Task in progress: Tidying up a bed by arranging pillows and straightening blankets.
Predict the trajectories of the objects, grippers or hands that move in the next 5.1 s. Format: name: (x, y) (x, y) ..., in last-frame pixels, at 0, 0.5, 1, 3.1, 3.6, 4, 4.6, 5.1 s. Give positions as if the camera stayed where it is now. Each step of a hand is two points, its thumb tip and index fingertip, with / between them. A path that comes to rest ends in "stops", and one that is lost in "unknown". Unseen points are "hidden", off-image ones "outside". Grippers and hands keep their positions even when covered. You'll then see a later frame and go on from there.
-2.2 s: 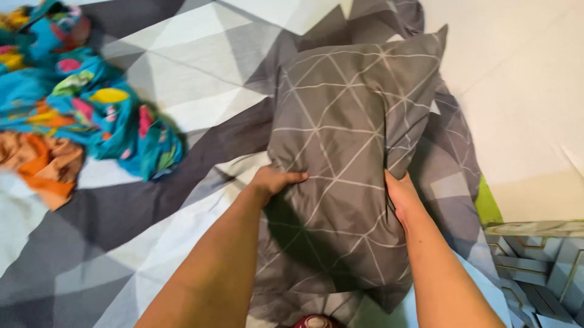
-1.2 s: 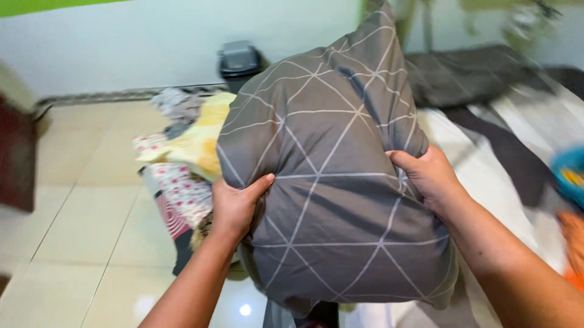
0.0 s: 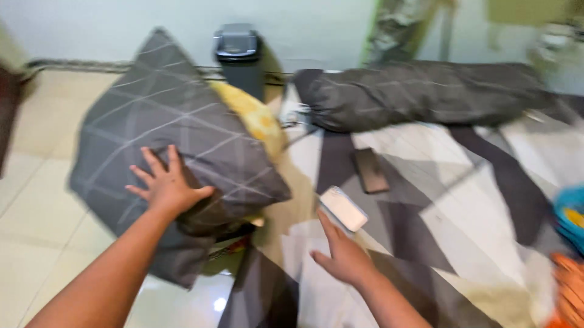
grey patterned pillow: (169, 159) (253, 193) hidden hidden hidden hidden hidden hidden
left hand: (217, 192)/(174, 145) outside/(410, 275) outside unknown

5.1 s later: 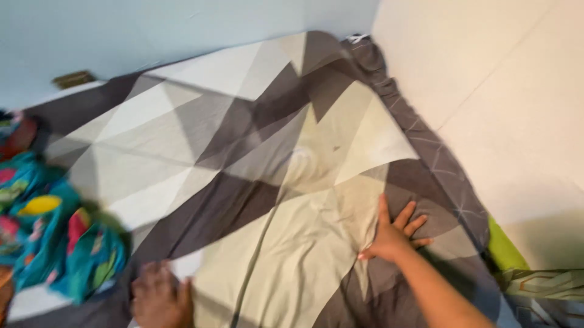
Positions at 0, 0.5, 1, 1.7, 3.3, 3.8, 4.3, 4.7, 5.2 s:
grey patterned bolster: (420, 137) (420, 137) (424, 136) (401, 137) (427, 143) (354, 182) (301, 211) (284, 201) (283, 197)
left hand: (188, 277)/(163, 261) (270, 287)/(248, 258) (364, 275)/(340, 218) (418, 257)/(403, 188) (344, 250)/(347, 250) (196, 215)/(249, 219) outside (92, 294)/(58, 285) (198, 294)/(148, 256)
right hand: (360, 262)/(385, 198) (288, 276)/(288, 243) (495, 217)/(497, 221) (475, 227)/(455, 240) (460, 254)/(460, 237) unknown

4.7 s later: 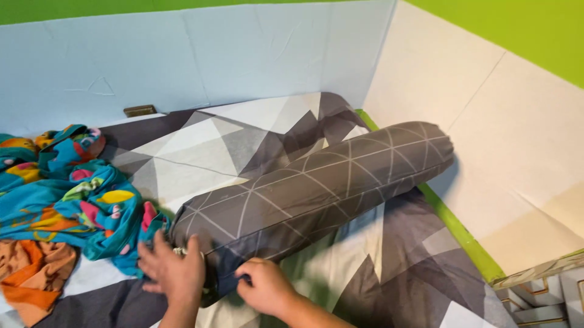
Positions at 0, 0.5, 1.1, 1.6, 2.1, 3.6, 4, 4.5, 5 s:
grey patterned bolster: (310, 200) (312, 201) (321, 213) (320, 213) (320, 214) (307, 228) (311, 216) (317, 202) (346, 188)
left hand: (191, 237)/(162, 232) (268, 237)/(235, 211) (227, 256)/(215, 240) (187, 238)/(182, 237) (173, 237)/(174, 257) (176, 256)/(176, 274) (201, 228)/(195, 232) (299, 192)/(292, 177) (330, 207)/(311, 181)
right hand: (237, 284)/(234, 277) (316, 234)/(315, 236) (197, 324)/(197, 314) outside/(149, 323) outside/(140, 316) (333, 219)/(332, 205) (349, 179)/(360, 155) (288, 179)/(288, 152) (342, 175)/(338, 163)

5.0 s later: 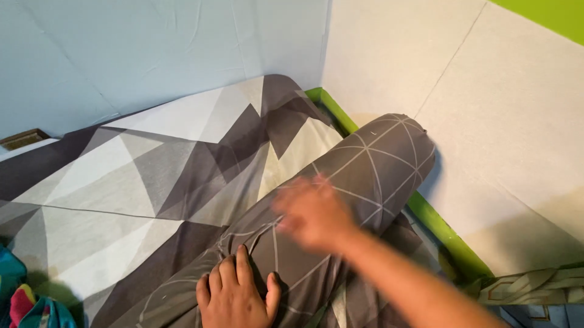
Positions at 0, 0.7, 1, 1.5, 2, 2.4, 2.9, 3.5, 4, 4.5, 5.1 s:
grey patterned bolster: (292, 241) (315, 219) (318, 219) (328, 215) (325, 216) (312, 289) outside outside outside outside outside
left hand: (271, 276)/(239, 242) (251, 264)/(246, 258) (252, 264)/(245, 258) unknown
right hand: (283, 227)/(277, 204) (381, 144)/(377, 143) (372, 136)/(376, 119) (395, 182)/(413, 163) (409, 200)/(393, 214) (417, 239)/(375, 233) outside outside outside outside outside

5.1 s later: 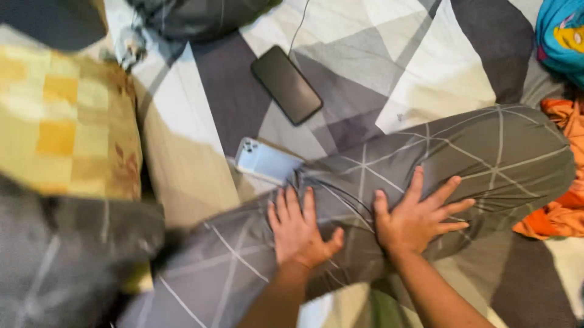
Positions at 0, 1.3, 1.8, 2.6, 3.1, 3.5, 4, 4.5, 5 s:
grey patterned bolster: (342, 214) outside hidden hidden hidden hidden hidden hidden hidden
left hand: (341, 231)/(306, 187) outside outside unknown
right hand: (377, 191)/(421, 168) (384, 324)/(370, 304) unknown

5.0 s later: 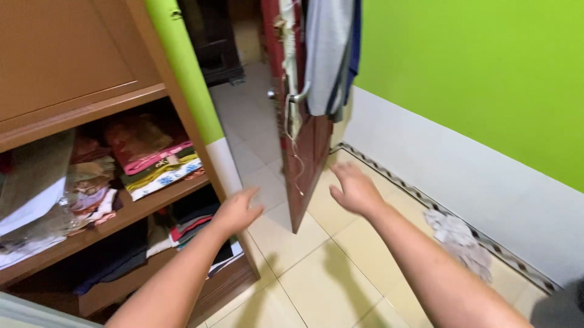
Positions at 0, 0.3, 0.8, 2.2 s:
dark red wooden door: (306, 123) (295, 117) (286, 89) (350, 47)
left hand: (262, 208)/(256, 187) (284, 103)/(258, 84) (289, 89)/(269, 83) (267, 64)/(250, 63)
right hand: (333, 187)/(335, 165) (296, 123)/(293, 92) (290, 119)/(287, 93) (282, 65)/(289, 53)

